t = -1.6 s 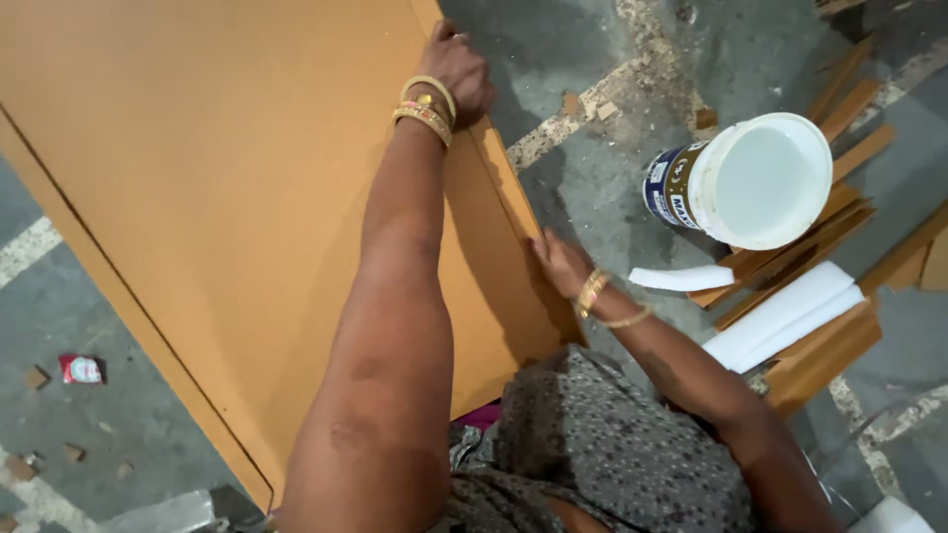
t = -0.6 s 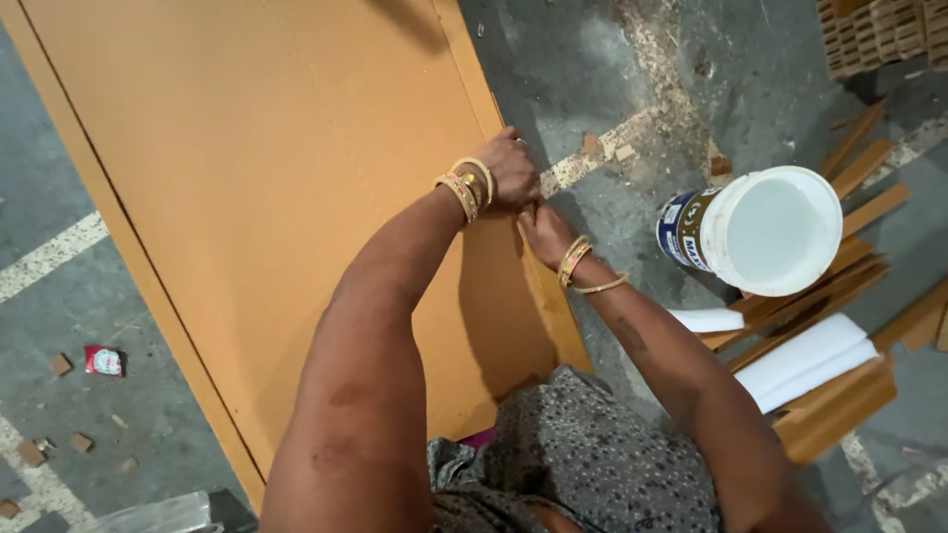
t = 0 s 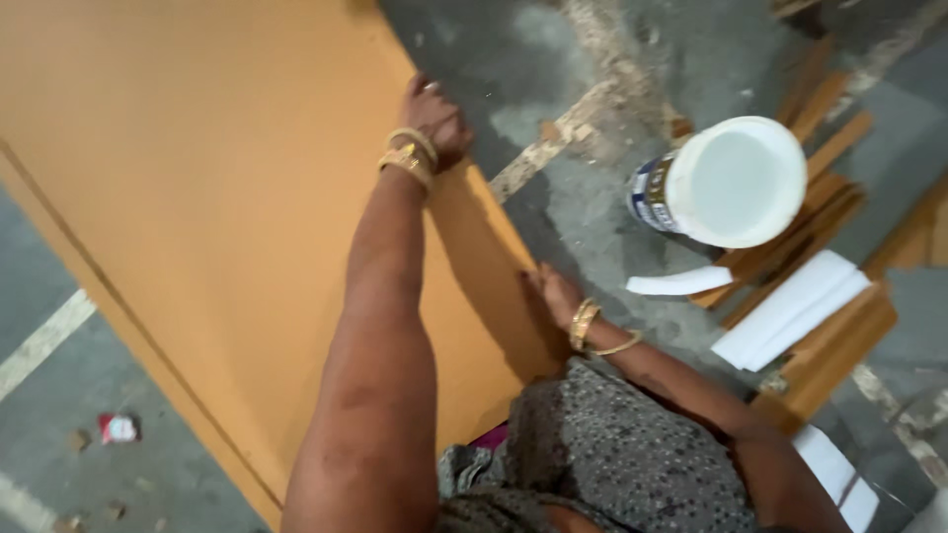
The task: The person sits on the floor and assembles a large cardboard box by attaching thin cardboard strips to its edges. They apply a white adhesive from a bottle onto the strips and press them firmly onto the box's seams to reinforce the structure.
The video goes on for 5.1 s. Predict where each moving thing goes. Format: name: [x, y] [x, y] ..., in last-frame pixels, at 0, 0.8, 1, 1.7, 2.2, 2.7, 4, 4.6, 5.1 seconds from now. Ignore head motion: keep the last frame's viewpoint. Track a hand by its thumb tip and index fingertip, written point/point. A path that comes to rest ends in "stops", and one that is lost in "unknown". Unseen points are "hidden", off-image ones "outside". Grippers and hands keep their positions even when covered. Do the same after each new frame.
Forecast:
brown L-shaped cardboard strip: [770, 241] [770, 241] [770, 241] [808, 211] [925, 227] [470, 222] [568, 276] [577, 264] [579, 273]
white foam applicator piece: [782, 306] [782, 306] [782, 306] [782, 306] [782, 306] [782, 306] [796, 86] [789, 89] [740, 125]
left hand: [466, 128]/[443, 131] [483, 269]/[471, 226] [494, 288]/[486, 251] [489, 290]/[480, 258] [511, 278]/[501, 254] [513, 279]/[528, 261] [502, 286]/[534, 299] [509, 281]/[541, 296] [511, 280]/[543, 295]
right hand: [535, 269]/[535, 279] [563, 275]/[560, 266] [644, 247]/[643, 245] [731, 243]/[736, 253] [838, 265]/[838, 265] [560, 291]/[557, 284] [789, 100]/[823, 86] [807, 92]/[807, 97] [763, 122]/[757, 125]

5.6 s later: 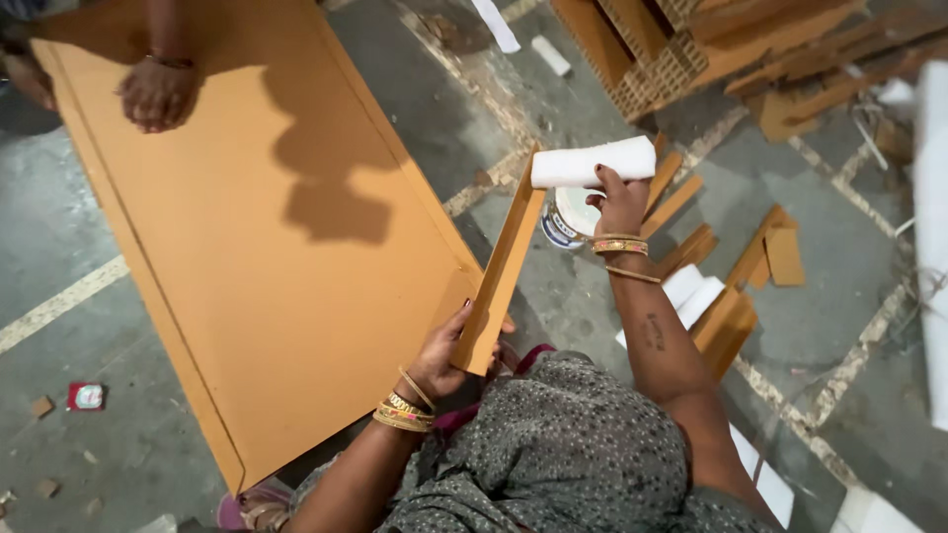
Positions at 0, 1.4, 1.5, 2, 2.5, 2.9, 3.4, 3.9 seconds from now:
brown L-shaped cardboard strip: [504, 261] [499, 235] [498, 233] [478, 224] [442, 210] [419, 214] [402, 214] [389, 214]
white foam applicator piece: [594, 163] [619, 62] [613, 67] [565, 122] [513, 189] [496, 223] [489, 253] [510, 231]
left hand: [469, 302]/[503, 320] [453, 303]/[493, 311] [453, 302]/[492, 312] [442, 294]/[478, 293] [419, 280]/[452, 274] [404, 275]/[436, 271] [392, 264]/[427, 257] [394, 262]/[410, 250]
right hand: [602, 167]/[614, 157] [598, 92]/[627, 61] [594, 97]/[620, 65] [550, 161]/[572, 119] [495, 233]/[510, 192] [480, 273]/[484, 239] [472, 300]/[477, 255] [494, 276]/[498, 242]

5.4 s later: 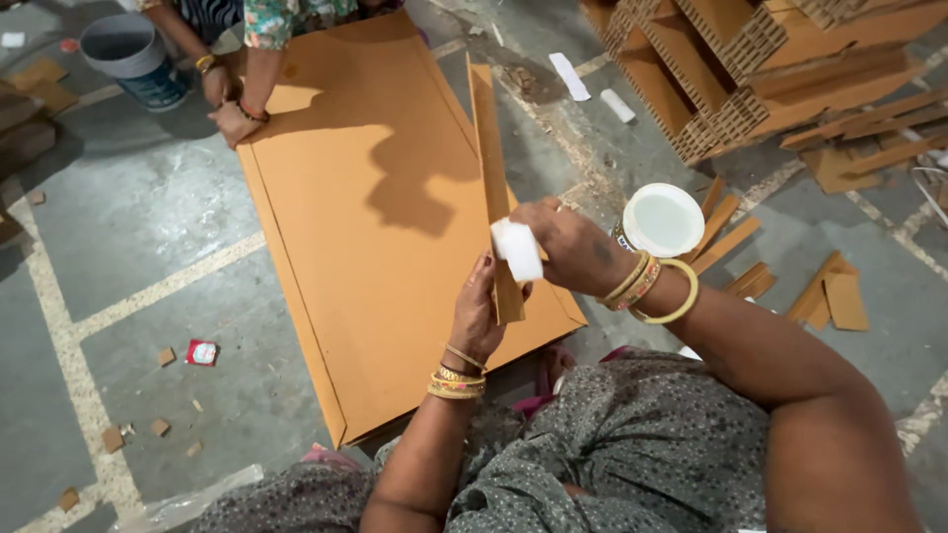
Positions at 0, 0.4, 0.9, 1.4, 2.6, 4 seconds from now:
brown L-shaped cardboard strip: [493, 190] [520, 202] [537, 208] [521, 241] [481, 177] [426, 190]
white foam applicator piece: [517, 249] [540, 158] [595, 28] [554, 91] [486, 267] [543, 234]
left hand: [490, 261]/[501, 240] [514, 271]/[519, 248] [516, 277]/[527, 256] [505, 273]/[517, 256] [468, 241]/[484, 229] [438, 240]/[456, 227]
right hand: [517, 256]/[510, 225] [528, 167]/[536, 139] [571, 65]/[602, 12] [539, 128]/[553, 82] [489, 302]/[487, 250] [533, 267]/[533, 228]

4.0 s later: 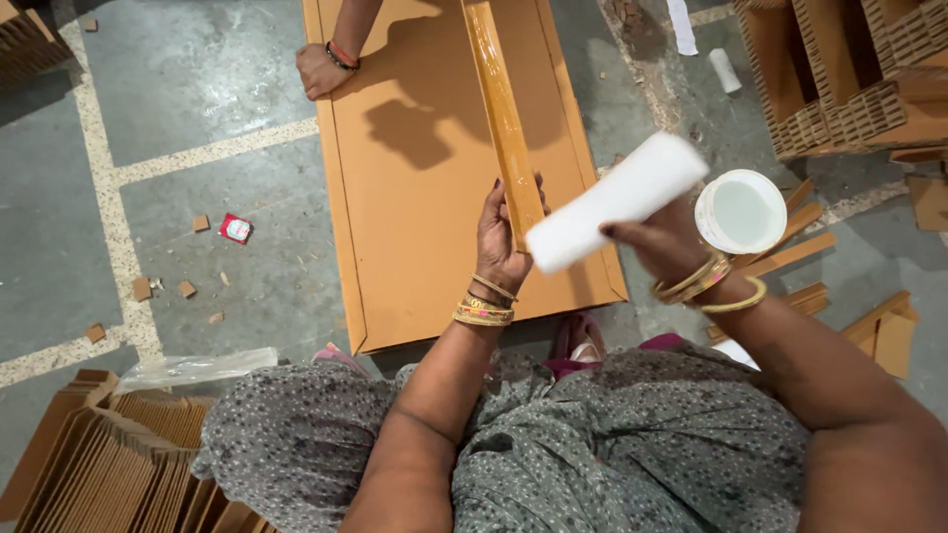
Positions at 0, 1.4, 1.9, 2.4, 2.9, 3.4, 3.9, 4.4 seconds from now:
brown L-shaped cardboard strip: [502, 126] [595, 140] [624, 168] [631, 170] [613, 169] [606, 163] [626, 181] [629, 175]
white foam applicator piece: [616, 201] [621, 125] outside [844, 5] [742, 68] [671, 159] [802, 27] [839, 29]
left hand: [501, 182]/[523, 174] [560, 218]/[575, 192] [574, 233]/[594, 210] [563, 226]/[593, 225] [551, 217]/[585, 223] [545, 218]/[581, 216] [561, 230]/[592, 228] [552, 226]/[589, 226]
right hand: [597, 233]/[607, 193] [603, 139]/[633, 91] [711, 33]/outside [799, 19]/outside [701, 95]/[737, 57] [638, 171]/[667, 141] [755, 42]/[808, 11] [793, 35]/[857, 12]

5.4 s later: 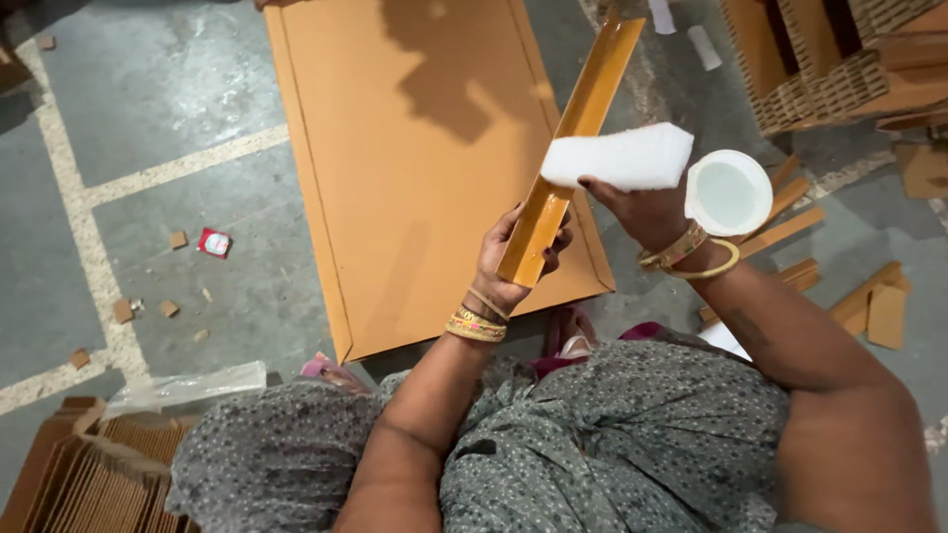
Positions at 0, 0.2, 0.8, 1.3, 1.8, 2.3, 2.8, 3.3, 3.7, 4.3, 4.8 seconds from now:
brown L-shaped cardboard strip: [572, 151] [560, 153] [542, 137] [528, 134] [516, 126] [524, 136] [533, 134] [580, 152] [579, 144] [571, 167] [570, 172]
white foam applicator piece: [618, 158] [602, 180] [566, 238] [583, 209] [558, 262] [583, 210] [652, 135] [653, 83] [721, 192] [768, 269] [776, 317]
left hand: [519, 206]/[557, 200] [522, 204]/[553, 201] [509, 194]/[547, 186] [515, 193]/[532, 177] [509, 193]/[521, 175] [501, 193]/[515, 203] [511, 195]/[530, 190] [546, 215]/[567, 198] [527, 209]/[545, 203] [518, 214]/[538, 213] [525, 227]/[546, 219]
right hand: [581, 181]/[596, 158] [569, 208]/[581, 178] [540, 264]/[552, 232] [560, 241]/[566, 204] [550, 289]/[552, 246] [558, 241]/[574, 203] [607, 178]/[627, 138] [619, 110]/[666, 59] unknown

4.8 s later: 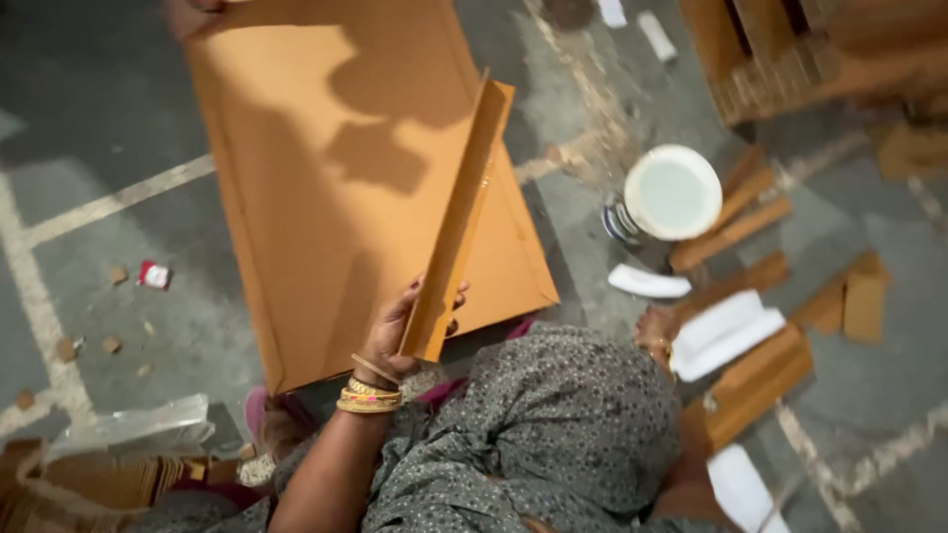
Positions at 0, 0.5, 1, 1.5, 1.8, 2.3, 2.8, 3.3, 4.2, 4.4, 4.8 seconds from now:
brown L-shaped cardboard strip: [459, 219] [447, 169] [425, 181] [376, 280] [383, 295] [399, 286] [396, 275] [407, 254] [419, 211] [418, 185] [418, 172]
left hand: [416, 285]/[442, 270] [424, 280]/[436, 241] [418, 283]/[422, 244] [417, 284]/[384, 236] [416, 298]/[379, 259] [431, 288]/[406, 263] [419, 292]/[387, 269] [417, 289]/[398, 256] [420, 279]/[404, 247] [426, 278]/[408, 246] [428, 271]/[416, 256]
right hand: [622, 262]/[625, 262] [507, 71]/[503, 77] [433, 62]/[433, 42] [371, 307]/[338, 243] [387, 325]/[364, 271] [402, 287]/[404, 280] [402, 290]/[387, 262] [407, 248]/[399, 228] [410, 238]/[399, 221] [414, 227]/[402, 205] [412, 242]/[400, 221]

